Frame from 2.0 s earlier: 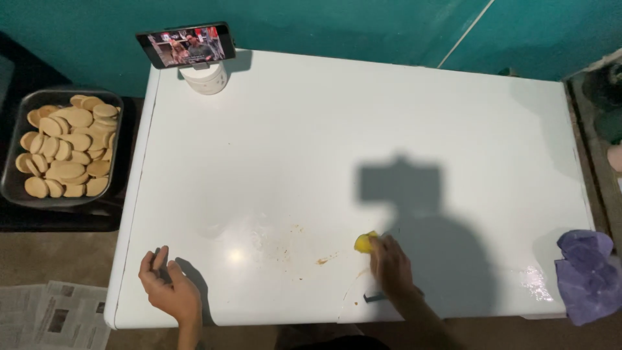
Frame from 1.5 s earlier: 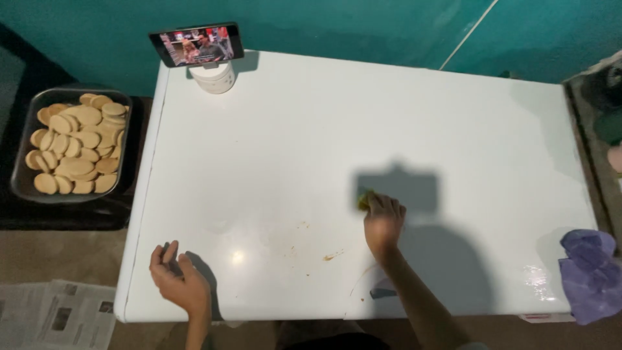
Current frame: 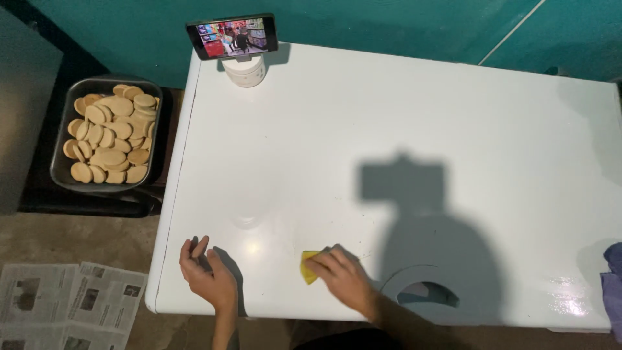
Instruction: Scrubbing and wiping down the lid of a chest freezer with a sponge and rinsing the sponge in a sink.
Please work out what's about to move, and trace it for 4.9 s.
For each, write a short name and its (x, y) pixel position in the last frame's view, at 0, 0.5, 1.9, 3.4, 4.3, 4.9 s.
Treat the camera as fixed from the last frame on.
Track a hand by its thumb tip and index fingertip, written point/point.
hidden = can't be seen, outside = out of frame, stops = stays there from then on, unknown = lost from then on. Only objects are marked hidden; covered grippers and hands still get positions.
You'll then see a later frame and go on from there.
yellow sponge with green scouring side: (310, 266) (338, 204) (310, 230) (439, 247) (423, 224) (465, 243)
right hand: (327, 255)/(318, 248) (331, 219)/(331, 216) (310, 243)/(304, 246) (431, 253)/(433, 256) (425, 236)/(443, 219) (461, 254)/(472, 251)

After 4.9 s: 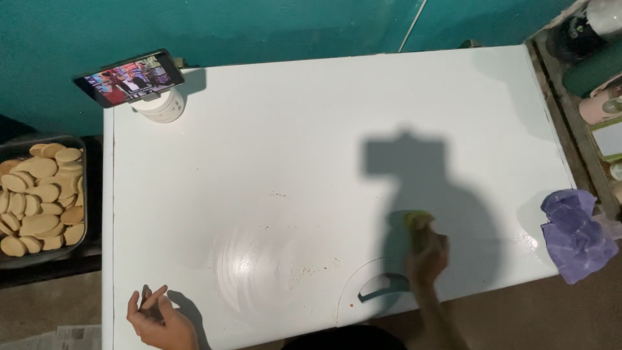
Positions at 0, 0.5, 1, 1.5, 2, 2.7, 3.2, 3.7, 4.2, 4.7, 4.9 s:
yellow sponge with green scouring side: (418, 226) (318, 226) (275, 240) (391, 145) (313, 154) (263, 111) (198, 208) (185, 172) (287, 96) (208, 136) (192, 173)
left hand: (157, 301)/(138, 296) (161, 297)/(140, 294) (165, 299)/(142, 294) (167, 297)/(142, 294) (169, 294)/(146, 290) (180, 295)/(159, 291) unknown
right hand: (416, 237)/(425, 231) (332, 239)/(332, 224) (298, 238)/(288, 230) (390, 152)/(390, 155) (315, 157)/(316, 167) (273, 118)/(280, 126) (216, 198)/(201, 201) (208, 173)/(190, 169) (288, 111)/(286, 102) (223, 146)/(210, 138) (212, 174)/(200, 171)

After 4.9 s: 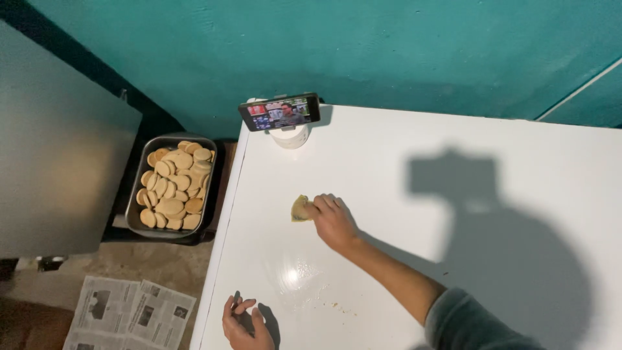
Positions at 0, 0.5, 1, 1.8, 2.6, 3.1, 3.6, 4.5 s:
yellow sponge with green scouring side: (301, 208) (296, 201) (284, 229) (352, 296) (536, 319) (453, 306) (395, 335) (293, 315)
left hand: (254, 312)/(231, 301) (254, 316)/(228, 306) (257, 318)/(233, 305) (258, 317)/(235, 306) (238, 314)/(220, 308) (245, 323)/(226, 317) (250, 328)/(230, 317) (243, 345)/(230, 324)
right hand: (318, 213)/(309, 208) (312, 207)/(304, 203) (301, 227)/(289, 225) (367, 299)/(359, 292) (544, 335)/(546, 338) (463, 322)/(466, 308) (407, 349)/(413, 334) (310, 321)/(297, 313)

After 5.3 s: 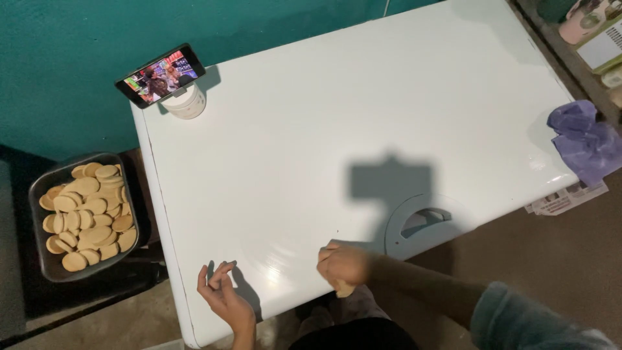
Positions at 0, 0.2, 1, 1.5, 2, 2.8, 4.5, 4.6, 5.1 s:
yellow sponge with green scouring side: (344, 288) (372, 256) (363, 225) (383, 229) (367, 218) (385, 232) (465, 238) (442, 245) (509, 264)
left hand: (222, 274)/(205, 265) (221, 272)/(205, 264) (221, 273)/(203, 266) (214, 275)/(196, 270) (209, 283)/(191, 280) (212, 280)/(194, 277) unknown
right hand: (339, 290)/(341, 287) (374, 252)/(370, 247) (356, 229)/(362, 228) (376, 226)/(377, 224) (367, 216)/(367, 214) (382, 225)/(382, 223) (473, 234)/(460, 234) (453, 244)/(441, 243) (525, 268)/(507, 263)

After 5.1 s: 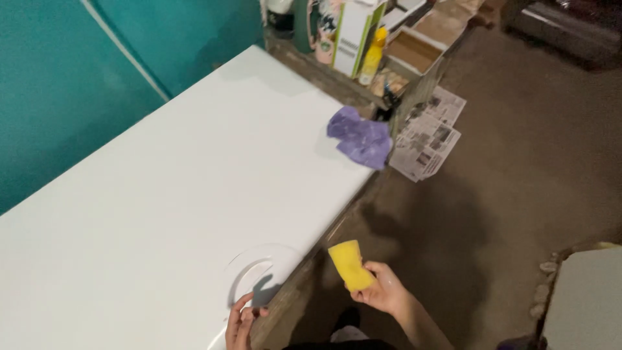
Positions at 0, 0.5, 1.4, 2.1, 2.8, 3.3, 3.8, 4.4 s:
yellow sponge with green scouring side: (351, 265) (465, 186) (572, 42) outside outside outside outside outside
left hand: (249, 308)/(250, 291) (364, 207)/(366, 207) (475, 78)/(475, 81) (478, 21)/(474, 26) outside outside outside outside
right hand: (363, 263)/(350, 265) (476, 189)/(462, 183) (582, 44)/(568, 41) outside outside unknown

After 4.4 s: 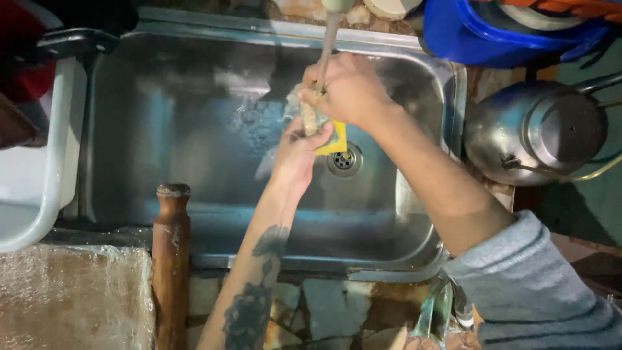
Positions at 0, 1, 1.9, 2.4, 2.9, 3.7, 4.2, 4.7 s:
yellow sponge with green scouring side: (319, 122) (320, 125) (326, 128) (321, 132) (334, 119) stops
left hand: (328, 124)/(324, 111) (308, 112)/(302, 101) (318, 111)/(313, 107) (315, 118)/(307, 107) (330, 97)/(325, 97) (315, 111)/(316, 96) (299, 109)/(306, 109) (309, 106)/(309, 106)
right hand: (307, 99)/(308, 88) (316, 100)/(312, 89) (326, 95)/(318, 88) (305, 96)/(319, 94) (331, 78)/(334, 76) (346, 80)/(349, 79) (343, 82)/(349, 81) (344, 84)/(353, 83)

